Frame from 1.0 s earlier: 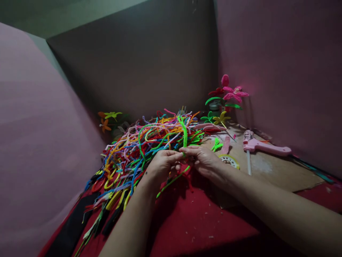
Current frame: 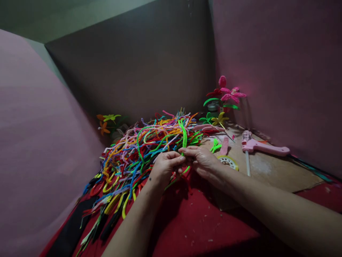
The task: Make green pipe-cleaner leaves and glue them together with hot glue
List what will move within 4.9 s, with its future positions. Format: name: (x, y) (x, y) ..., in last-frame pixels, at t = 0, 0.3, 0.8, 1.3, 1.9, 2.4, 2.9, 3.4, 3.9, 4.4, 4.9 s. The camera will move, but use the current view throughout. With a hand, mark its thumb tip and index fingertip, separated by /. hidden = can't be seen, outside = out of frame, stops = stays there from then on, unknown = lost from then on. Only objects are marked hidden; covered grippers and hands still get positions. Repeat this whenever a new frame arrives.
green pipe-cleaner leaf: (185, 141) (186, 142) (184, 143) (174, 152) (173, 149) (175, 149) (177, 149) (177, 153) (171, 164) (169, 164) (175, 166)
left hand: (186, 158)/(184, 163) (187, 159)/(186, 164) (181, 158)/(181, 157) (181, 154)/(176, 160) (180, 152)/(177, 159) (179, 151)/(178, 157) (178, 153)/(180, 156) (176, 162)/(177, 166) (175, 163)/(167, 166) (174, 160)/(175, 157) (179, 158)/(174, 165)
right hand: (181, 150)/(183, 152) (183, 148)/(184, 149) (181, 150)/(182, 151) (178, 162)/(182, 165) (181, 161)/(181, 163) (181, 157)/(181, 160) (181, 159)/(183, 161) (180, 165)/(180, 169) (180, 165)/(180, 169) (177, 160)/(176, 165) (182, 160)/(183, 168)

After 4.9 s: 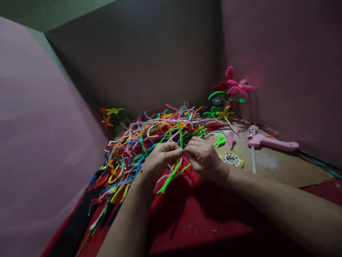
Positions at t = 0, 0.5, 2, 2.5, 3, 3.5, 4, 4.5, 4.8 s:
green pipe-cleaner leaf: (179, 158) (181, 146) (184, 160) (182, 159) (184, 153) (183, 152) (180, 152) (180, 155) (180, 159)
left hand: (184, 151)/(178, 158) (181, 147)/(178, 152) (178, 154)/(179, 158) (180, 151)/(180, 155) (178, 149)/(180, 152) (182, 145)/(181, 152) (180, 144)/(175, 153) (181, 146)/(177, 154) (184, 147)/(181, 155)
right hand: (187, 153)/(187, 161) (182, 149)/(183, 155) (182, 158)/(182, 159) (180, 154)/(183, 159) (179, 157)/(183, 163) (179, 155)/(180, 162) (178, 155)/(180, 166) (177, 159)/(179, 168) (178, 158)/(183, 165)

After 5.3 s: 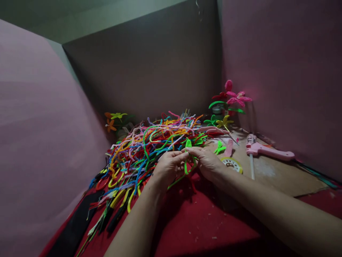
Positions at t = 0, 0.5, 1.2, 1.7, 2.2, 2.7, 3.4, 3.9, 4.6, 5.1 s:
green pipe-cleaner leaf: (188, 147) (188, 147) (188, 149) (188, 152) (190, 151) (195, 153) (198, 151) (195, 150) (194, 153) (193, 153)
left hand: (189, 154)/(189, 158) (191, 157)/(191, 157) (192, 156)/(191, 165) (193, 157)/(189, 166) (196, 160)/(193, 168) (201, 164)/(194, 171) (196, 163)/(201, 160) (195, 160)/(198, 161) (194, 161)/(195, 165) (193, 163)/(194, 167)
right hand: (187, 150)/(184, 151) (186, 150)/(183, 150) (188, 147)/(184, 147) (189, 144)/(189, 150) (187, 148)/(189, 151) (192, 148)/(195, 149) (194, 148)/(195, 148) (192, 154)/(198, 157) (191, 154)/(199, 159) (192, 156)/(197, 160)

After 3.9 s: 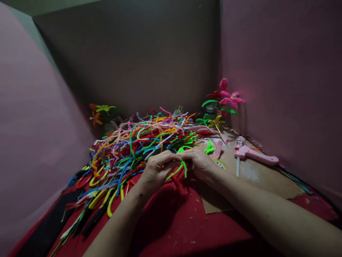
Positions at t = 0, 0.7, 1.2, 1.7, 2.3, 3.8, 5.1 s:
left hand: (180, 163)/(184, 164) (181, 163)/(181, 168) (180, 165)/(180, 169) (177, 169)/(183, 166) (179, 159)/(175, 159) (180, 167)/(181, 168) (180, 158)/(181, 162)
right hand: (179, 156)/(185, 160) (178, 156)/(186, 161) (179, 158)/(184, 162) (179, 161)/(182, 166) (178, 152)/(180, 155) (180, 150)/(182, 151) (179, 150)/(182, 153)

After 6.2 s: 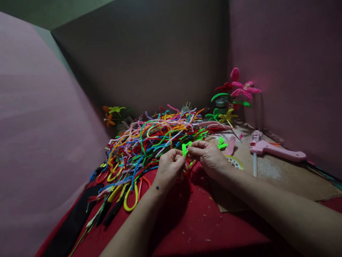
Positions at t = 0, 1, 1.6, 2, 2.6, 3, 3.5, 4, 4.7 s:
left hand: (188, 157)/(186, 159) (189, 154)/(187, 154) (190, 155)/(187, 153) (188, 152)/(188, 149) (185, 157)/(185, 162) (184, 153)/(183, 157) stops
right hand: (188, 148)/(191, 148) (185, 150)/(188, 155) (185, 153)/(191, 155) (186, 152)/(190, 153) (186, 153)/(193, 158) (185, 154)/(192, 158) (184, 160)/(185, 164) stops

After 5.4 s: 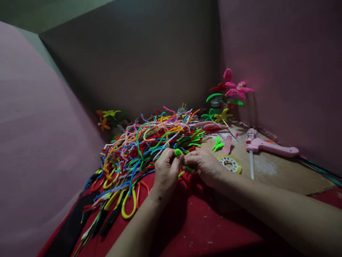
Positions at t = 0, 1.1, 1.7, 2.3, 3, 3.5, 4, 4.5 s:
green pipe-cleaner leaf: (179, 153) (179, 157) (179, 162) (180, 161) (180, 164) (182, 155) (186, 151) (179, 158)
right hand: (184, 163)/(187, 165) (180, 166)/(188, 170) (180, 167)/(188, 170) (179, 167)/(189, 171) (179, 171)/(187, 174) (180, 161)/(190, 167) (183, 155)/(192, 162) (181, 160)/(186, 168)

